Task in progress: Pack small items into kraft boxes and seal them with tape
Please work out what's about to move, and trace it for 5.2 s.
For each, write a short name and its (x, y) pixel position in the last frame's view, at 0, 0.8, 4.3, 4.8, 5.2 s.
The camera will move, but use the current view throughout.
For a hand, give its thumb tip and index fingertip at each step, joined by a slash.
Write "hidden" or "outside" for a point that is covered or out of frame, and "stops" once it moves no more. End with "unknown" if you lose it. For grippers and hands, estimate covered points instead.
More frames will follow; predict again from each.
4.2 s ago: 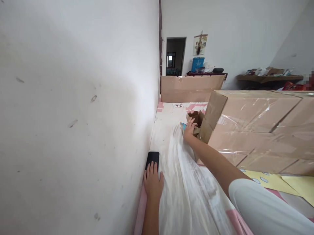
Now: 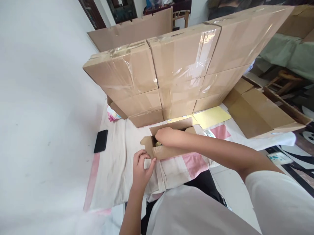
left hand: (152, 157)/(149, 159) (163, 159)/(157, 146) (173, 148)/(170, 142) (177, 150)/(170, 143) (176, 149)/(171, 143)
right hand: (164, 142)/(161, 144) (199, 145)/(188, 133) unknown

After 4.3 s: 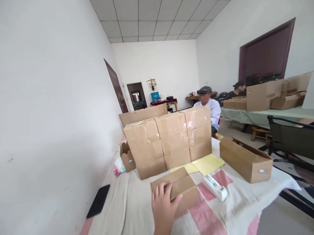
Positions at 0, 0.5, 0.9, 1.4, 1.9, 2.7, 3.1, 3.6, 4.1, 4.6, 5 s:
long kraft box: (176, 191) (176, 191) (177, 189) (172, 188) (166, 188) stops
left hand: (176, 193)/(172, 185) (180, 194)/(172, 185) (178, 192)/(173, 185) (185, 197)/(183, 195) (211, 178)/(209, 172) (207, 176)/(207, 175) (218, 182)/(209, 172) (228, 200)/(215, 174) stops

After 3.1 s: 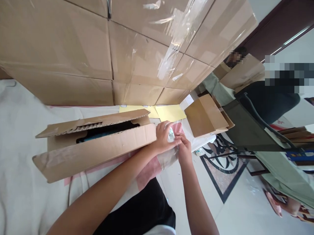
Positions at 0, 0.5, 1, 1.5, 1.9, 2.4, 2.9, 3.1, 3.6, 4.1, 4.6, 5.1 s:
left hand: (178, 137)/(174, 125) (176, 151)/(178, 128) (177, 150)/(177, 127) (175, 150)/(177, 127) (176, 150)/(177, 127) (177, 150)/(177, 127) (176, 151)/(177, 127) (179, 149)/(177, 127) (176, 143)/(176, 127) stops
right hand: (175, 137)/(174, 141) (178, 139)/(178, 144) (182, 145)/(182, 149) (182, 149)/(183, 153) (180, 149)/(181, 154) (178, 148)/(179, 153) (176, 147)/(180, 154) (178, 148)/(180, 155) (179, 148)/(180, 154) stops

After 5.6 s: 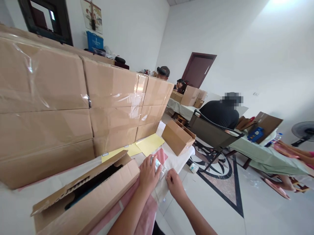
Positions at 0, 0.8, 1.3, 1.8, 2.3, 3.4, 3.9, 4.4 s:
long kraft box: (88, 196) (88, 196) (98, 190) (93, 187) (87, 196) (88, 178) (90, 174) (94, 174)
strip of clear tape: (164, 173) (151, 181) (121, 187) (55, 200) (53, 192) (92, 170) (90, 169) (92, 167)
left hand: (159, 165)/(156, 156) (154, 181)/(154, 168) (126, 171)/(124, 181) outside/(52, 196) unknown
right hand: (164, 174)/(169, 179) (152, 185)/(151, 183) (129, 186)/(132, 160) (95, 181)/(96, 171) (102, 177)/(104, 175) (105, 173)/(103, 169) (104, 173)/(104, 169) (110, 172)/(113, 146)

